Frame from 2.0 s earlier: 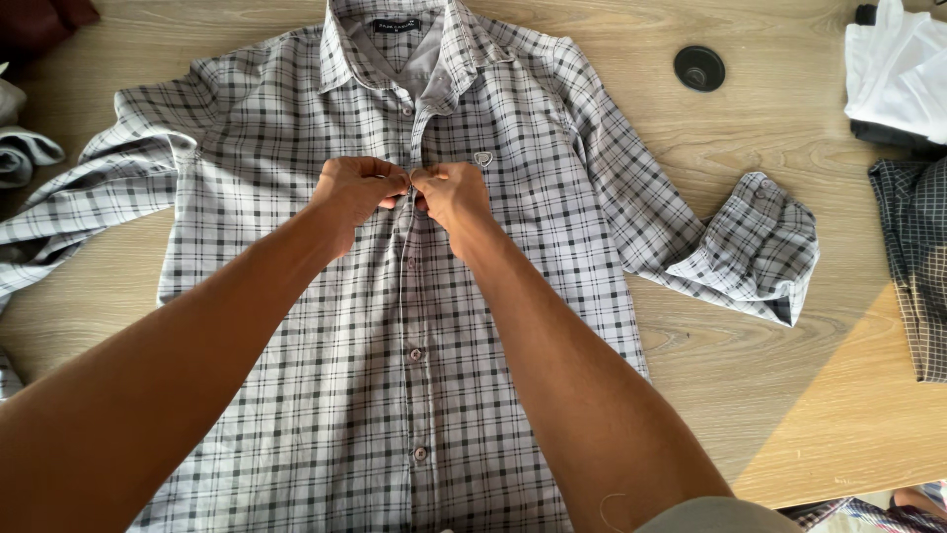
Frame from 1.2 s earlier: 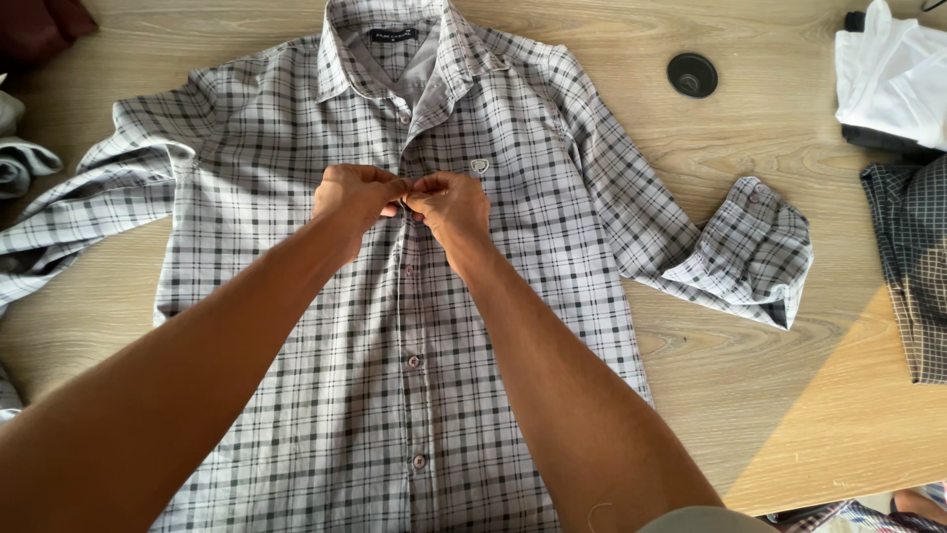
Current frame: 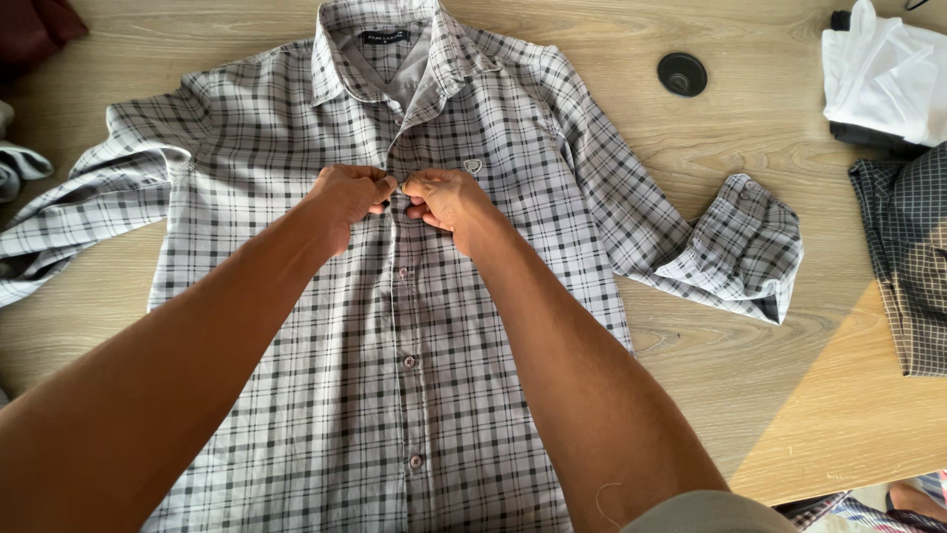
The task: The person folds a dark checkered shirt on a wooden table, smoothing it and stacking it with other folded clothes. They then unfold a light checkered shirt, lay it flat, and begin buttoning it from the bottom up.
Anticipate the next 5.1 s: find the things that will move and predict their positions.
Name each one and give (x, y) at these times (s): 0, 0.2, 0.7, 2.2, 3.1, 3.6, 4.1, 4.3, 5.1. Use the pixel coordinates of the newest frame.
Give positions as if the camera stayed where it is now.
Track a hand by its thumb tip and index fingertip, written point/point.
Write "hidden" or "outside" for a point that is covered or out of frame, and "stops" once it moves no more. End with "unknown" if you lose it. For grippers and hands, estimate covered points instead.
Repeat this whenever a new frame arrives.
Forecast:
left hand: (392, 179)/(395, 187) (394, 180)/(397, 192) (392, 185)/(392, 194) (389, 121)/(389, 114) (385, 102)/(388, 108) stops
right hand: (406, 188)/(404, 193) (402, 188)/(401, 198) (409, 202)/(406, 207) (408, 112)/(424, 108) (394, 111)/(402, 116) (397, 111)/(406, 112) (396, 109)/(393, 110) (395, 108)/(390, 113) (382, 114)/(395, 117)

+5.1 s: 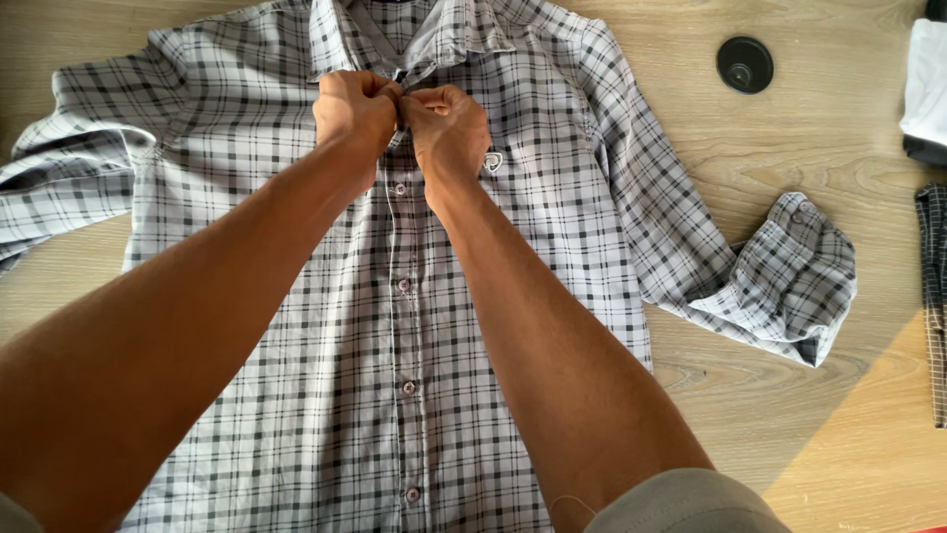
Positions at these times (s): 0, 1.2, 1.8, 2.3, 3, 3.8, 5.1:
left hand: (395, 91)/(396, 97) (392, 89)/(371, 77) (397, 90)/(397, 90) (384, 76)/(390, 87) (283, 229)/(269, 194) (183, 214)/(193, 211) (49, 2)/outside
right hand: (396, 103)/(410, 105) (401, 98)/(409, 104) (402, 99)/(405, 106) (402, 84)/(408, 102) (485, 256)/(516, 215) (538, 256)/(558, 234) (628, 48)/(655, 17)

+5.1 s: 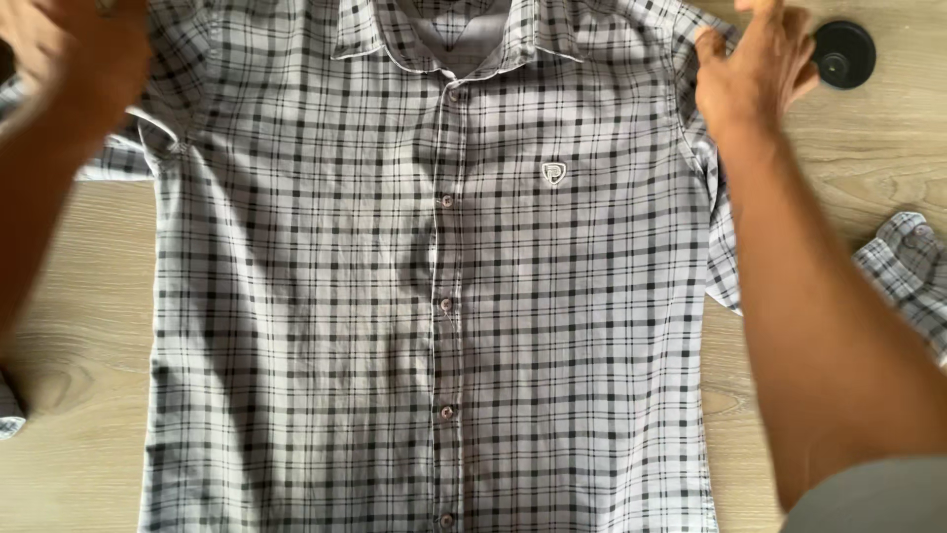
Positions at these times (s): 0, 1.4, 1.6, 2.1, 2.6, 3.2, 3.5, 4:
light grey checkered shirt: (445, 303) (459, 286) (464, 277) (458, 277) (458, 285) (451, 295) (437, 298) (462, 332)
left hand: outside (225, 214)/(178, 163) (189, 131)/(199, 153) (133, 133)/(136, 133) (253, 174)/(215, 119) (274, 250)/(224, 187) (308, 350)/(269, 288) (293, 430)/(261, 366)
right hand: (708, 45)/(742, 10) (615, 227)/(659, 176) (610, 249)/(664, 195) (589, 265)/(631, 215) (586, 264)/(626, 215) (574, 282)/(622, 226) (539, 360)/(578, 301) (581, 443)/(617, 390)

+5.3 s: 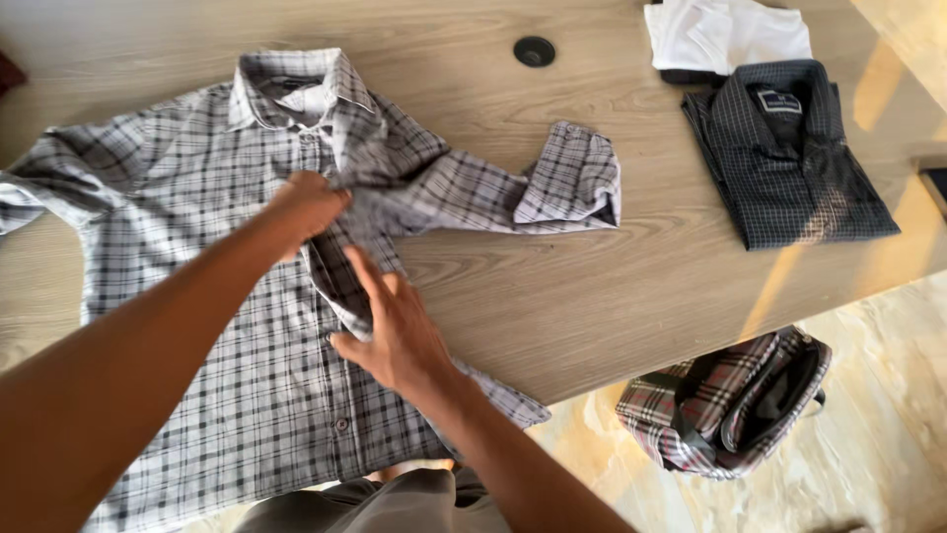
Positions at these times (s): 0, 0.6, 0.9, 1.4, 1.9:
light grey checkered shirt: (289, 281) (399, 108) (309, 28) (333, 196) (355, 214)
left hand: (357, 200)/(345, 204) (201, 12)/(238, 14) outside (272, 272)/(286, 276) (247, 146)/(207, 138)
right hand: (333, 340)/(358, 247) (488, 73)/(486, 75) outside (548, 274)/(558, 236) (476, 191)/(512, 142)

